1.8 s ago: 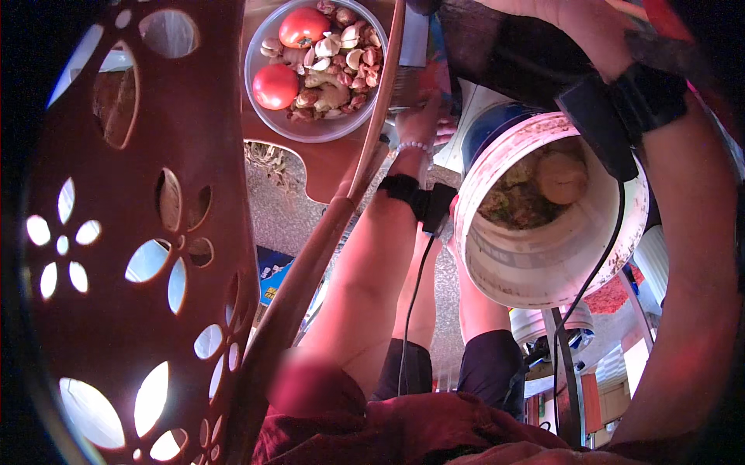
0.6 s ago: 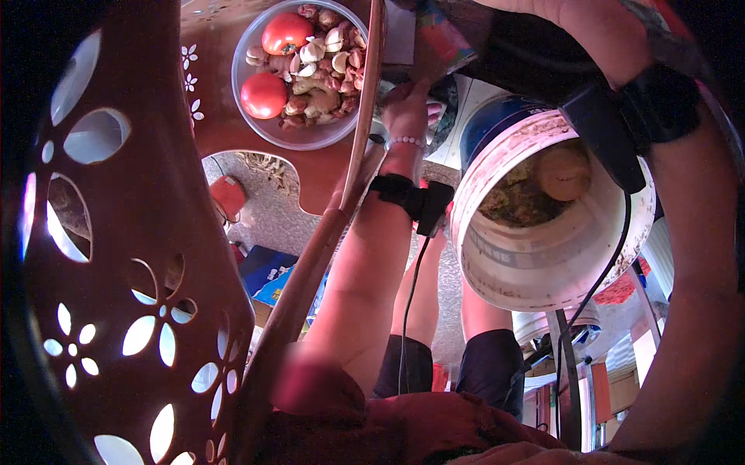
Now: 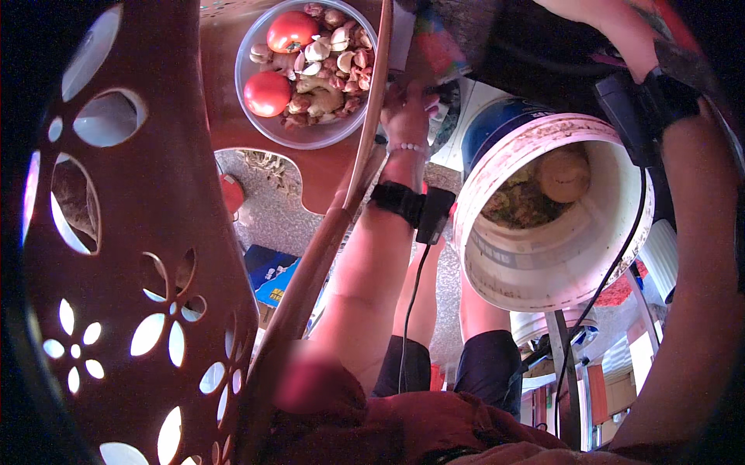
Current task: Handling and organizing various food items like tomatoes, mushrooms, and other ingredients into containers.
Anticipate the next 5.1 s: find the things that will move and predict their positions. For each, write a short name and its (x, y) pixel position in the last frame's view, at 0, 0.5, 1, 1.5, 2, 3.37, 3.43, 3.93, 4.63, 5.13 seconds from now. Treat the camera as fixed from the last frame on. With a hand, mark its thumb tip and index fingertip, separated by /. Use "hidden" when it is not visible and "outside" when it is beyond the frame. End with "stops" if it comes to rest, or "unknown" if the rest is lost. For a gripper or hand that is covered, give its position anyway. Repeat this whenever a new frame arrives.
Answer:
white and blue bucket of food scraps: (553, 207) (553, 207) (553, 207) (553, 207) (553, 207) (553, 207) (553, 207) (554, 254) (463, 277) (398, 314)
stack of folded cardboard with white top: (424, 51) (425, 67) (427, 68) (429, 77) (424, 83) (420, 126) stops
left hand: (420, 85)/(415, 81) (405, 112)/(390, 104) (416, 105)/(402, 97) (416, 126)/(393, 112) (418, 133)/(396, 116) (423, 186)/(417, 161) (426, 213)/(431, 186) (509, 250)/(491, 240) (425, 318)/(419, 306) (373, 338)/(368, 327)
right hand: outside (511, 2)/outside outside (489, 15)/outside (466, 65)/(453, 49) (521, 140)/(517, 122) (505, 146)/(503, 129) (438, 248)/(445, 232) (439, 401)/(432, 399) (444, 358)/(444, 350)

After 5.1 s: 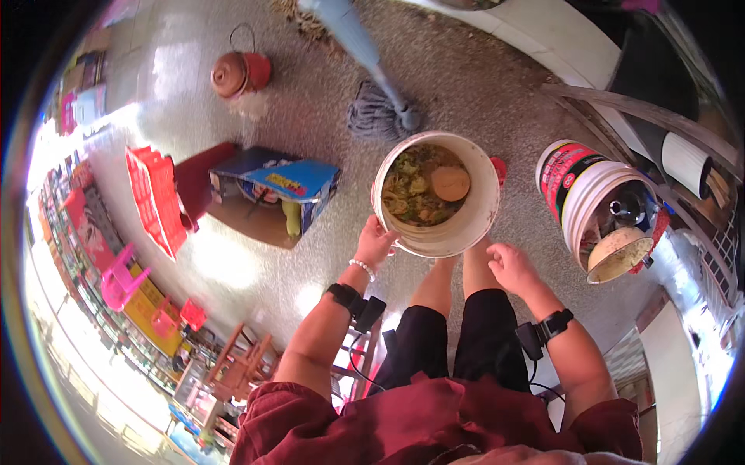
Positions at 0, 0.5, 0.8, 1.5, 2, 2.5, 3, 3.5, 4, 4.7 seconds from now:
white and blue bucket of food scraps: (435, 194) (387, 234) (369, 236) (353, 213) hidden hidden hidden hidden hidden hidden
left hand: (396, 232)/(390, 220) (354, 256)/(350, 238) (333, 258)/(323, 242) (417, 199)/(413, 210) (499, 24)/(492, 26) outside/(484, 0) outside/(479, 3) outside outside outside
right hand: (493, 262)/(492, 252) (501, 259)/(500, 250) (496, 238)/(495, 228) (499, 129)/(498, 126) (510, 10)/(507, 11) outside outside outside outside outside

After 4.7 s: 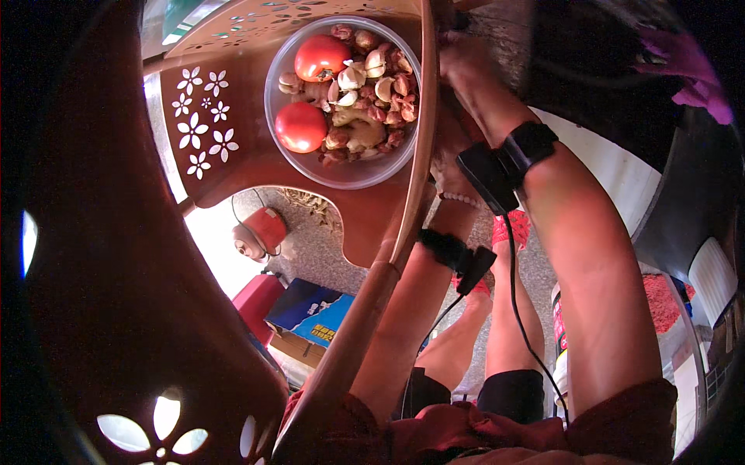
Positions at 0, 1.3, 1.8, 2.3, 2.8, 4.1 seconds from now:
stack of folded cardboard with white top: (448, 110) (479, 127) (524, 139) (515, 128) (507, 122) (494, 110)
left hand: (489, 142)/(457, 109) (536, 182)/(538, 176) (517, 203)/(518, 184) (511, 195)/(505, 176) (473, 187)/(490, 178) (478, 161)/(488, 151)
right hand: (429, 61)/(432, 55) (480, 94)/(483, 102) (550, 125)/(544, 127) (544, 121)/(536, 118) (528, 119)/(521, 112) (517, 30)/(538, 17)

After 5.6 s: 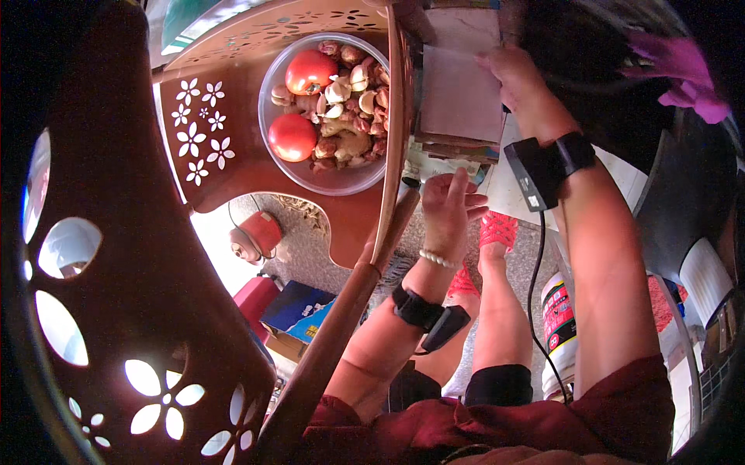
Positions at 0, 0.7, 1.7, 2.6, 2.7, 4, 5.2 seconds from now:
stack of folded cardboard with white top: (461, 87) (450, 90) (443, 76) (426, 75) (424, 75) (429, 68) (438, 65)
left hand: (465, 170)/(462, 172) (387, 211)/(401, 207) (375, 222)/(399, 219) (371, 221)/(399, 216) (371, 222)/(398, 217) (483, 101)/(483, 85) (417, 70)/(460, 41)
right hand: (474, 59)/(471, 54) (461, 56)/(456, 48) (453, 57)/(449, 44) (426, 54)/(418, 35) (426, 54)/(419, 35) (439, 50)/(426, 32) (445, 46)/(437, 40)

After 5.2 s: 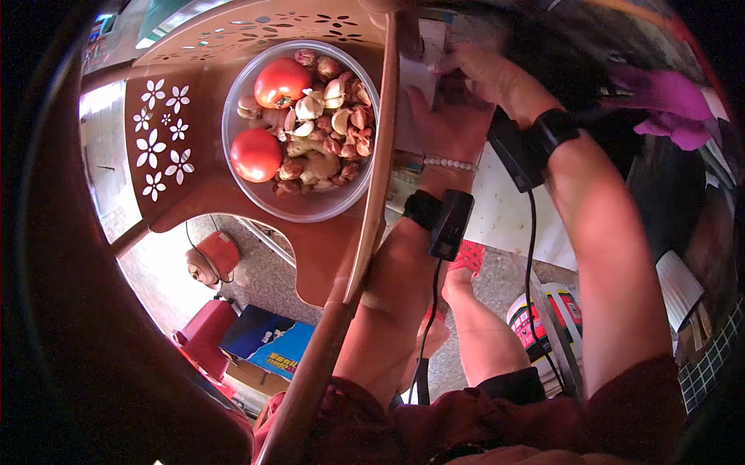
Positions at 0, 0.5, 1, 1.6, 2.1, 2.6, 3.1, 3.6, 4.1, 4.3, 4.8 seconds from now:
stack of folded cardboard with white top: (419, 87) (408, 89) (397, 88) (411, 88) (404, 91) (415, 91) stops
left hand: (397, 90)/(444, 64) (397, 86)/(431, 66) (389, 88)/(423, 64) (436, 156)/(453, 148) (430, 187)/(382, 157) (446, 189)/(393, 154) (451, 193)/(403, 153) (452, 192)/(414, 145) (454, 195)/(418, 149) (458, 198)/(420, 150) (453, 195)/(406, 150)
right hand: (430, 67)/(421, 61) (524, 1)/outside (501, 5)/outside (413, 46)/(405, 39) (412, 41)/(412, 31) (418, 31)/(419, 25) (424, 30)/(422, 28) (424, 26)/(432, 22) (431, 32)/(470, 6) (439, 30)/(445, 14) (418, 26)/(411, 25)

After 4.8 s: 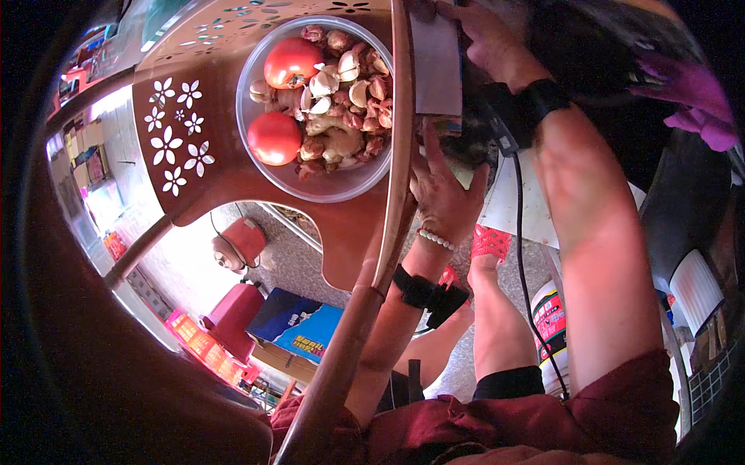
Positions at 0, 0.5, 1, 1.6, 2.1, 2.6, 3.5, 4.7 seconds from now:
left hand: (482, 170)/(432, 124) (480, 165)/(428, 118) (476, 163)/(423, 111) (475, 163)/(421, 111) (484, 163)/(425, 108) (474, 164)/(419, 112) (467, 151)/(398, 119) (466, 144)/(399, 107)
right hand: outside (449, 3)/outside outside outside/(459, 1) outside (439, 12)/(432, 18) (423, 43)/(419, 39) (431, 42)/(427, 4)

